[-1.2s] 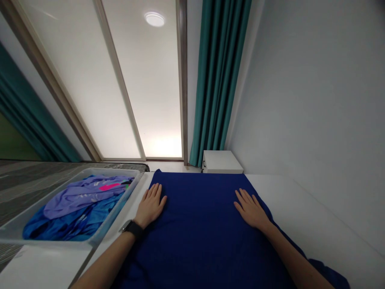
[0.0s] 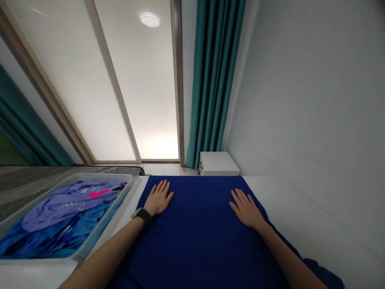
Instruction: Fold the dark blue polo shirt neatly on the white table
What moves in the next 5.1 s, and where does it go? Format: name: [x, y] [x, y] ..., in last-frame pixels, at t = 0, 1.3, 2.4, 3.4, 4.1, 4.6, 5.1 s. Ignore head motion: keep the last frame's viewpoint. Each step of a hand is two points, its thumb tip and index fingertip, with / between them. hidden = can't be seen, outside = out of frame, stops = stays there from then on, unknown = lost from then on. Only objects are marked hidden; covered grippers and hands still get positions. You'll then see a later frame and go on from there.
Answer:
dark blue polo shirt: [196, 231] [199, 219] [198, 205] [202, 223] [201, 227] [201, 233] [198, 231]
left hand: [172, 193]/[170, 183] [184, 263]/[189, 244] [187, 244]/[187, 237] [192, 239]/[195, 219] [152, 224]/[155, 219] [173, 256]/[185, 242] [177, 223]/[176, 206]
right hand: [230, 202]/[231, 191] [234, 263]/[224, 242] [222, 236]/[216, 226] [221, 234]/[215, 217] [257, 222]/[252, 212] [237, 244]/[225, 234] [222, 223]/[219, 207]

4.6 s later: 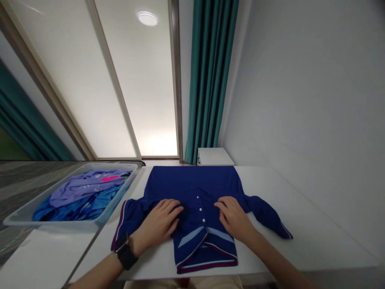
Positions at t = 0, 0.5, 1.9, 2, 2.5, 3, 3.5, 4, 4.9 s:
dark blue polo shirt: [196, 204] [194, 205] [196, 206] [196, 207] [196, 211] [197, 211] [198, 213] [196, 212] [197, 210]
left hand: [174, 218]/[184, 210] [177, 199]/[176, 187] [185, 234]/[193, 216] [184, 242]/[193, 222] [180, 200]/[181, 186] [169, 190]/[164, 180] [159, 199]/[153, 188] [160, 187]/[155, 179] [159, 189]/[156, 181]
right hand: [223, 211]/[215, 205] [213, 198]/[212, 188] [210, 223]/[204, 210] [211, 229]/[205, 215] [210, 199]/[210, 187] [229, 188]/[233, 181] [235, 194]/[236, 186] [226, 187]/[229, 179] [227, 186]/[229, 178]

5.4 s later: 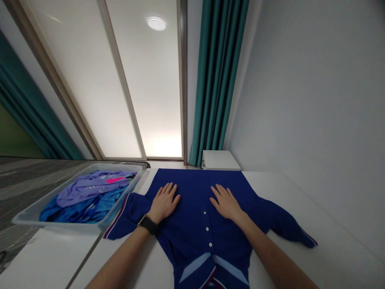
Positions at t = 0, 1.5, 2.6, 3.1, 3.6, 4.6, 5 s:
dark blue polo shirt: [202, 217] [201, 216] [204, 211] [194, 206] [191, 207] stops
left hand: [178, 196]/[176, 186] [196, 218]/[196, 202] [200, 223]/[202, 205] [242, 215]/[241, 200] [249, 217]/[249, 205] stops
right hand: [212, 198]/[213, 188] [208, 218]/[206, 206] [221, 210]/[214, 200] [249, 201]/[242, 194] [257, 207]/[248, 200] [301, 226]/[300, 223] [299, 225]/[300, 226]

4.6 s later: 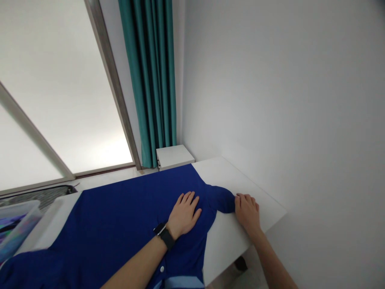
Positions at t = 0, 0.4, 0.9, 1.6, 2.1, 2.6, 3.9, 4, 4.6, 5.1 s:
dark blue polo shirt: [135, 225] [136, 225] [137, 225] [138, 224] [136, 217] [136, 213] stops
left hand: [200, 209]/[200, 198] [200, 209]/[200, 198] [200, 210]/[200, 198] [200, 210]/[201, 198] [207, 187]/[209, 187] [207, 189]/[210, 188] [207, 192]/[211, 189] [207, 192]/[211, 188] [208, 191]/[211, 188] [211, 191]/[212, 186]
right hand: [236, 198]/[235, 196] [234, 199]/[235, 198] [234, 198]/[234, 194] [232, 193]/[234, 184] [233, 192]/[233, 191] [226, 181]/[227, 185] [221, 186]/[216, 183] [224, 186]/[217, 182] [238, 191]/[240, 197] [235, 178]/[234, 179]

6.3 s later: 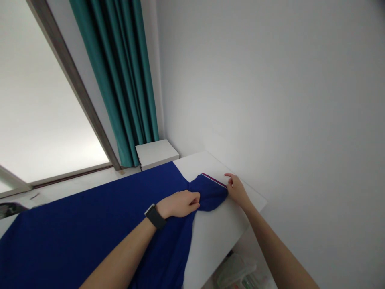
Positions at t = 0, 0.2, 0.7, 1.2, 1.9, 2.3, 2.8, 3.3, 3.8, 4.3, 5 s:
dark blue polo shirt: [101, 231] [100, 233] [101, 233] [99, 228] [111, 213] [116, 212] [115, 214] [114, 212] [115, 210] [117, 212] [125, 207]
left hand: [199, 204]/[195, 207] [200, 203]/[195, 207] [203, 210]/[200, 213] [185, 175]/[186, 177] [196, 171]/[193, 173] [198, 174]/[196, 172] [198, 171]/[198, 165] [199, 170]/[199, 165] [198, 176]/[194, 178] [197, 175]/[197, 179] [200, 171]/[199, 174]
right hand: [229, 182]/[225, 175] [222, 193]/[217, 186] [213, 182]/[210, 178] [215, 178]/[216, 176] [218, 174]/[217, 175] [218, 175]/[216, 172] [220, 179]/[215, 175] [200, 168]/[198, 169] [205, 166]/[205, 169] [214, 177]/[216, 181] [221, 182]/[219, 185]

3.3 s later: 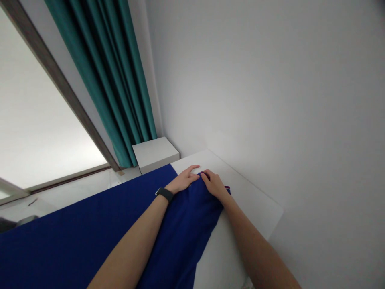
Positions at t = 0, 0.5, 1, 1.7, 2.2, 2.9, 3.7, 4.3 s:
dark blue polo shirt: [101, 236] [102, 234] [106, 233] [115, 228] [114, 230] [112, 232] [92, 249] [90, 252]
left hand: [201, 176]/[201, 168] [201, 183]/[196, 185] [199, 181]/[200, 184] [203, 175]/[202, 179] [203, 175]/[202, 178] [197, 179]/[204, 174] [188, 223]/[195, 205] [189, 229]/[195, 210]
right hand: [203, 172]/[200, 173] [208, 170]/[208, 172] [219, 181]/[222, 186] [228, 190]/[226, 192] [232, 189]/[232, 193] [225, 185]/[225, 180] [227, 185]/[224, 180] [208, 173]/[203, 171]

